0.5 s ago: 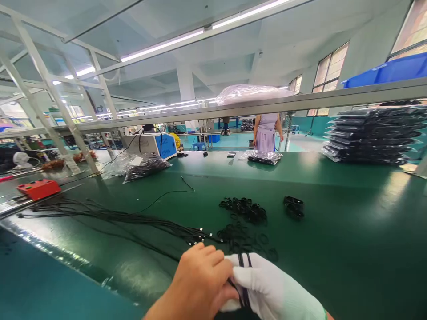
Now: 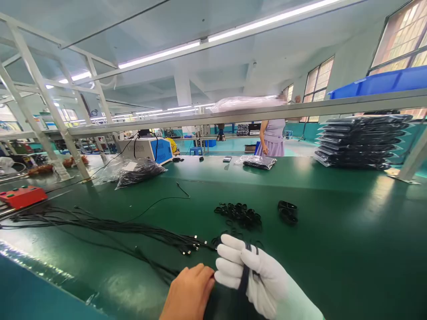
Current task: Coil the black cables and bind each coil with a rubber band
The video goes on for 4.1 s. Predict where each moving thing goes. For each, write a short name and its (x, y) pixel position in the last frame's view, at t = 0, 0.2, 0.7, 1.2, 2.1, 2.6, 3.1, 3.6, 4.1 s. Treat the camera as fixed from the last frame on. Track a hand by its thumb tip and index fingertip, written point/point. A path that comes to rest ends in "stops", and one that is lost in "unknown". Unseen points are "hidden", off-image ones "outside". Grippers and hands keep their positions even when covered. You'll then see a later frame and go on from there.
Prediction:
black cable: (246, 271) (241, 277) (230, 313) (243, 268) (239, 311) (236, 296) (240, 307) (246, 312) (240, 303)
left hand: (210, 275)/(214, 286) (222, 298)/(223, 309) (222, 291)/(216, 290) (209, 293)/(218, 302) (228, 285)/(226, 286) (228, 294)/(229, 283) (229, 299)/(234, 295) (237, 293)/(255, 285) (231, 284)/(251, 289)
right hand: (242, 253)/(231, 246) (231, 260)/(222, 249) outside/(223, 314) (239, 246)/(229, 237) (236, 304)/(228, 308) (228, 294)/(213, 298) outside/(216, 319) outside (261, 259)/(242, 285)

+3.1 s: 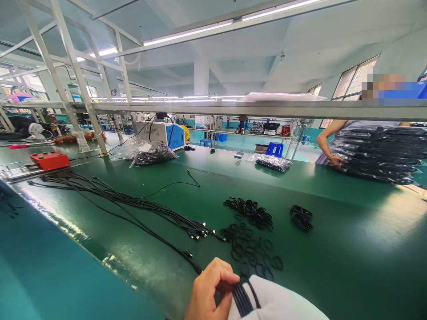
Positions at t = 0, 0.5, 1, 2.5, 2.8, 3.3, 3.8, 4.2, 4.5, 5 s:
black cable: (244, 298) (252, 305) (247, 295) (242, 274) (240, 267) (240, 287) (269, 249) (268, 250) (263, 250) (265, 257)
black rubber band: hidden hidden hidden hidden hidden hidden hidden (227, 232) (230, 235) (248, 256)
left hand: (232, 288)/(237, 285) (245, 284)/(263, 281) (240, 275)/(259, 284) (227, 259)/(230, 252) (236, 293)/(233, 298) (226, 266)/(232, 266) (213, 230)/(214, 234) (223, 230)/(224, 231) (232, 233)/(228, 236) (245, 256)/(241, 258)
right hand: (237, 309)/(219, 303) (245, 318)/(225, 309) (276, 258)/(250, 278) (234, 274)/(221, 271) (233, 260)/(221, 267) (228, 294)/(218, 290) (263, 237)/(252, 235) (260, 237)/(252, 233) (248, 241)/(248, 233) unknown

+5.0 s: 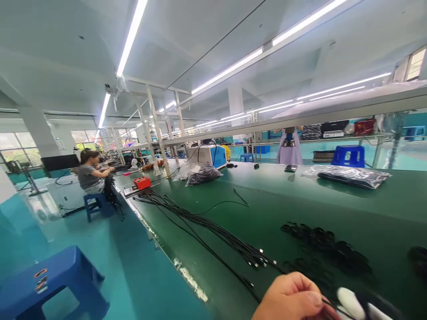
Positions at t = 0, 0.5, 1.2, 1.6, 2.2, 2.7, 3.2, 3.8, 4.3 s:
black cable: (367, 319) outside outside (344, 319) outside outside (308, 301) (310, 310) (305, 312)
black rubber band: (332, 308) outside outside outside hidden hidden hidden hidden hidden
left hand: (327, 305)/(320, 308) outside outside/(322, 315) (289, 304)/outside (302, 296)/(339, 306) (295, 287)/(321, 294) (303, 272)/(308, 274) (315, 310)/(303, 307) (310, 311)/(301, 310)

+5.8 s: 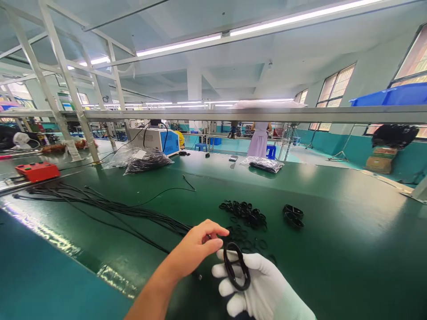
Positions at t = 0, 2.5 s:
black cable: (236, 266) (321, 220)
left hand: (223, 248)/(232, 239) (217, 235)/(221, 243)
right hand: (243, 257)/(220, 260) (232, 264)/(213, 275)

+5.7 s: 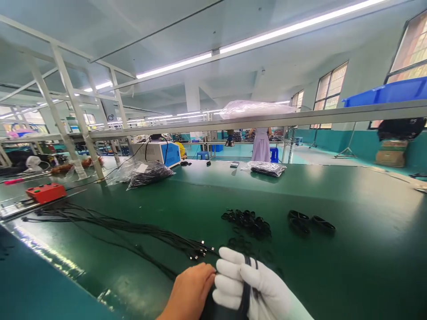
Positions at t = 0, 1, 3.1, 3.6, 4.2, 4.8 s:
black cable: (246, 289) (245, 280) hidden outside (246, 318) (248, 303)
right hand: (244, 267)/(236, 263) (241, 259)/(228, 249) unknown

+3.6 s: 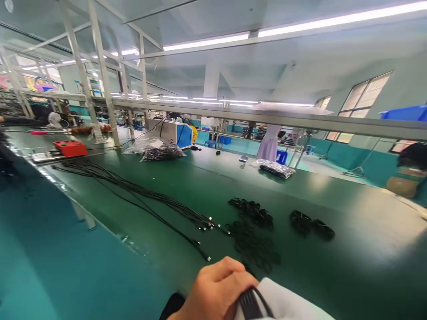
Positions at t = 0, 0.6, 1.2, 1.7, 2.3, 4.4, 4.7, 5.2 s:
black cable: (251, 304) (248, 278) (246, 270) (241, 274) (264, 249) (256, 258) (252, 260) (275, 260)
black rubber band: hidden hidden hidden hidden (222, 229) (249, 257) (259, 281) (254, 263)
left hand: (247, 293)/(260, 287) (237, 259)/(253, 268) (232, 257)/(243, 246) (224, 255)/(241, 249) (215, 223)/(219, 227) (240, 270)/(251, 239) (249, 284)/(251, 255) (248, 255)/(246, 262)

